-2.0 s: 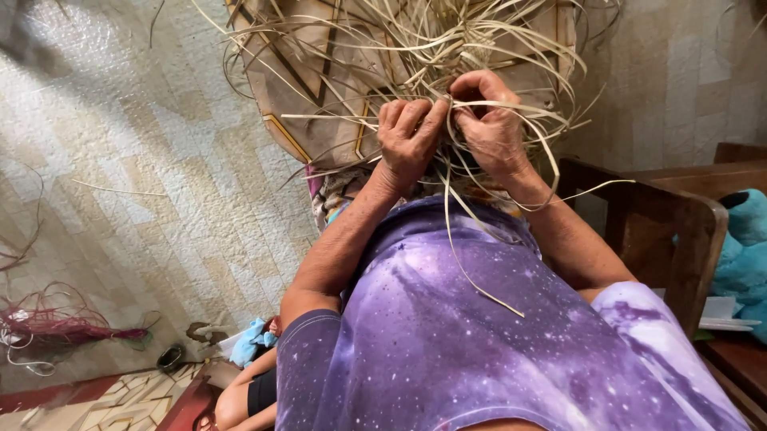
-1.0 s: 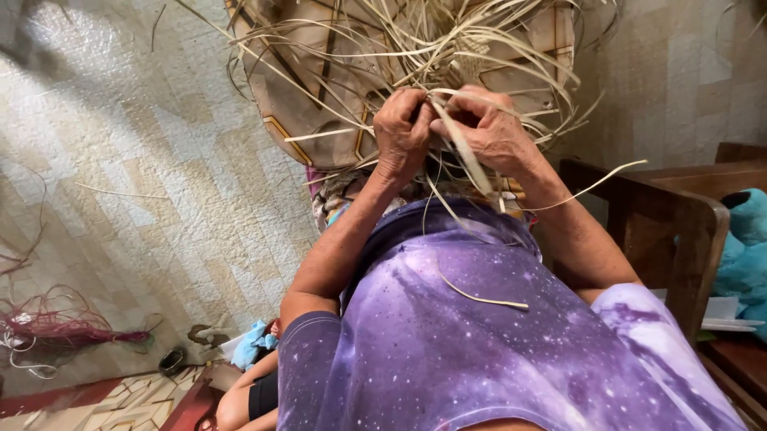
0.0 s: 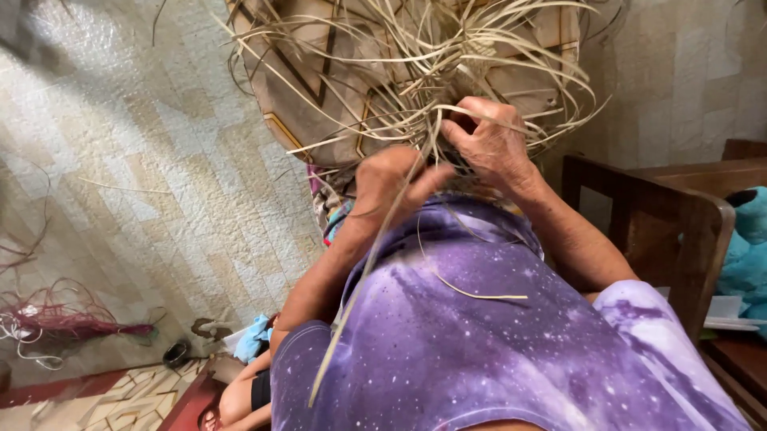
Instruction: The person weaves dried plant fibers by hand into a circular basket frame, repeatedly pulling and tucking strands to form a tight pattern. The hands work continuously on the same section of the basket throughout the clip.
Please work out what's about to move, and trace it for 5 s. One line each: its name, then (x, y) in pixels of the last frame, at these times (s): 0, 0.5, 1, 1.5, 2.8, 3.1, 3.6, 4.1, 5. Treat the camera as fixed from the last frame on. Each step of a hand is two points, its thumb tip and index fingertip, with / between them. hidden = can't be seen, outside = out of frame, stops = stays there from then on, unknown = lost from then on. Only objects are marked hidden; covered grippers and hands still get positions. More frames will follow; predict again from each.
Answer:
left hand: (452, 171)/(420, 183) (397, 100)/(400, 84) (426, 114)/(415, 113) (418, 123)/(419, 117) (422, 115)/(420, 117) (420, 116)/(421, 118) (425, 114)/(425, 116) (431, 114)/(419, 125) (430, 110)/(425, 117)
right hand: (444, 121)/(454, 120) (444, 122)/(455, 127) (439, 119)/(448, 118) (430, 132)/(437, 131) (436, 128)/(431, 103) (427, 112)/(422, 99) (428, 134)/(433, 121) (427, 164)/(436, 166) (451, 129)/(440, 117)

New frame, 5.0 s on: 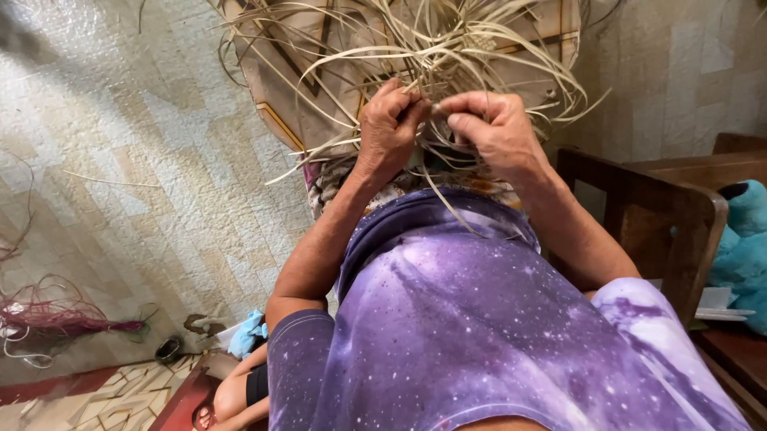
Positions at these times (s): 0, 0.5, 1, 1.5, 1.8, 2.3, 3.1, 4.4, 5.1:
partly woven straw basket with loose fiber strands: (443, 79) (439, 74) (440, 71) (443, 78) (441, 78) (445, 76) (445, 75) (454, 64) (450, 90)
left hand: (429, 100)/(423, 107) (427, 108)/(426, 112) (426, 102)/(428, 106) (426, 103)/(425, 109) (427, 100)/(425, 110) (437, 100)/(433, 110) (439, 106)/(439, 110) (442, 91)/(422, 107) (427, 13)/(426, 8)
right hand: (449, 119)/(438, 107) (445, 95)/(440, 86) (438, 101)/(443, 106) (454, 99)/(454, 91) (456, 109)/(452, 106) (451, 117)/(453, 113) (448, 111)/(453, 128) (537, 51)/(480, 86) (444, 142)/(455, 152)

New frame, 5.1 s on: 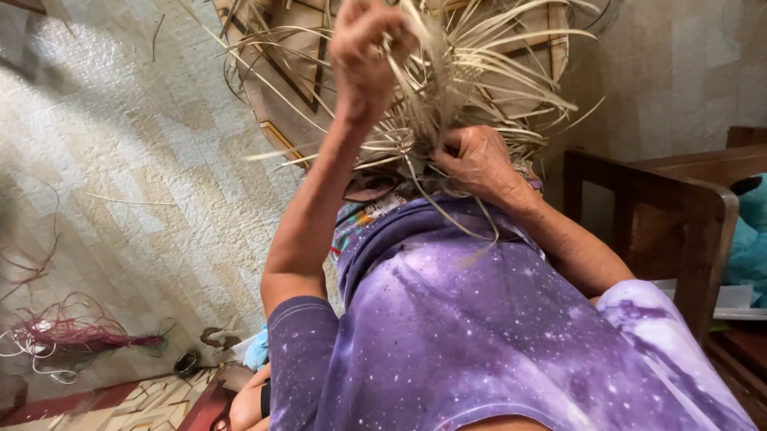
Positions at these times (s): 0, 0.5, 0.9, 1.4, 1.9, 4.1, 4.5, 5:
left hand: (410, 29)/(408, 25) (288, 31)/(248, 39) (423, 111)/(405, 116) (402, 104)/(388, 134) (407, 104)/(405, 127) (417, 127)/(406, 142) (410, 111)/(412, 139) (425, 122)/(410, 99)
right hand: (437, 150)/(449, 159) (432, 142)/(451, 148) (425, 144)/(445, 152) (555, 104)/(648, 46) (433, 148)/(430, 120) unknown

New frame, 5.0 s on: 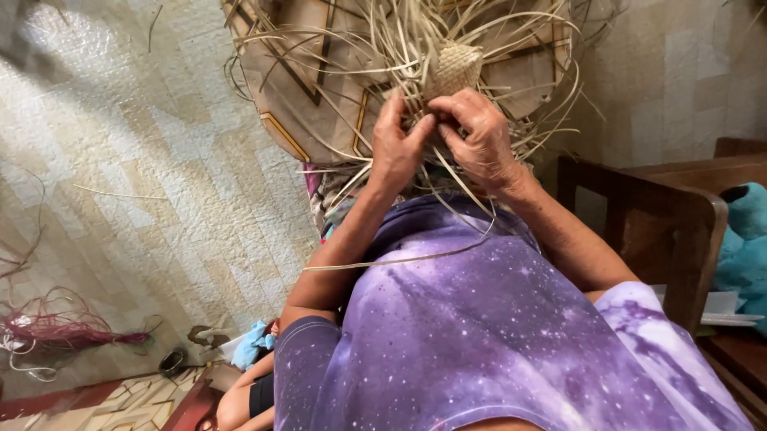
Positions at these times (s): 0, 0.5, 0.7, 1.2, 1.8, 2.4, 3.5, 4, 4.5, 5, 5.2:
left hand: (430, 115)/(415, 93) (443, 103)/(433, 104) (436, 103)/(424, 100) (418, 111)/(413, 109) (418, 107)/(411, 108) (425, 102)/(415, 115) (408, 119)/(405, 119) (413, 126)/(413, 126) (421, 118)/(419, 117) (427, 117)/(428, 120) (422, 116)/(426, 122)
right hand: (435, 119)/(429, 106) (437, 116)/(436, 100) (437, 114)/(428, 97) (437, 113)/(415, 92) (436, 110)/(417, 102) (411, 137)/(407, 135) (433, 123)/(441, 117) (424, 120)/(420, 115) (416, 110)/(417, 108) (425, 103)/(425, 101) (426, 134)/(426, 132)

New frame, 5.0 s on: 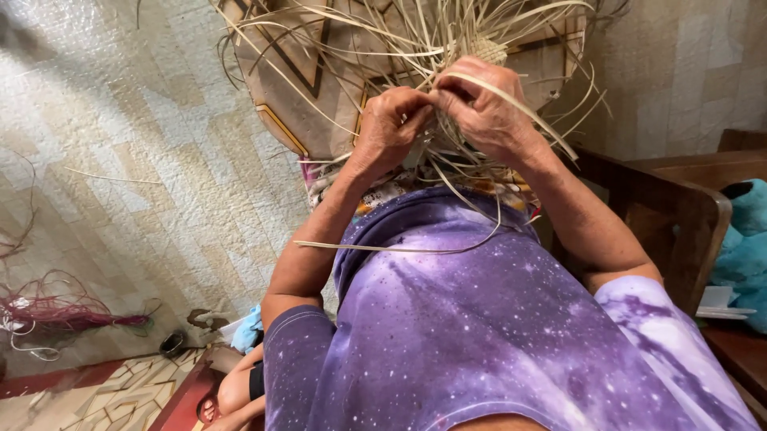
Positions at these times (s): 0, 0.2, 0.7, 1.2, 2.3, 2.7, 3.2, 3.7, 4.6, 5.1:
right hand: (434, 94)/(434, 91) (435, 127)/(434, 124) (449, 139)/(445, 133) (441, 143)/(443, 137) (442, 132)/(443, 122) (457, 131)/(450, 122) (449, 141)/(451, 137) (466, 113)/(446, 99) (457, 143)/(460, 137) (448, 131)/(453, 124)

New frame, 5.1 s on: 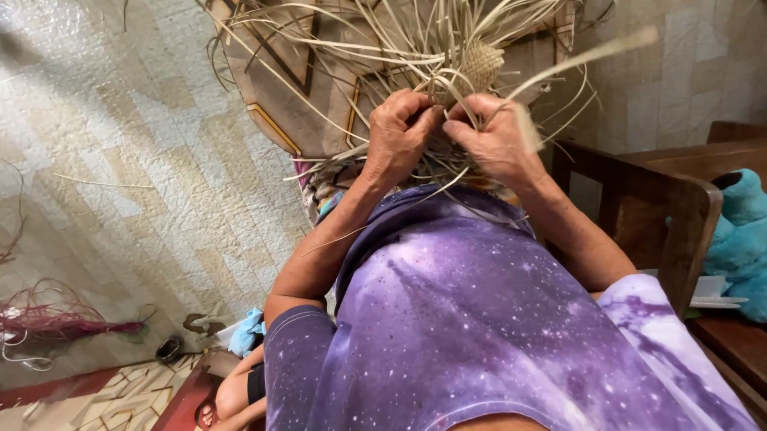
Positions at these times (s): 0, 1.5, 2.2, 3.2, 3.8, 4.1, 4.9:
partly woven straw basket with loose fiber strands: (467, 77) (421, 46) (426, 71) (432, 68) (431, 58) (433, 56) (444, 65)
left hand: (438, 107)/(437, 109) (399, 78)/(398, 84) (399, 84)/(394, 94) (415, 93)/(403, 107) (417, 88)/(408, 92) (413, 92)/(406, 87) (426, 76)/(418, 91)
right hand: (440, 130)/(444, 123) (555, 179)/(472, 171) (427, 136)/(440, 153) (432, 136)/(442, 149) (417, 98)/(403, 79) (421, 95)/(400, 75) (396, 241)/(384, 240)

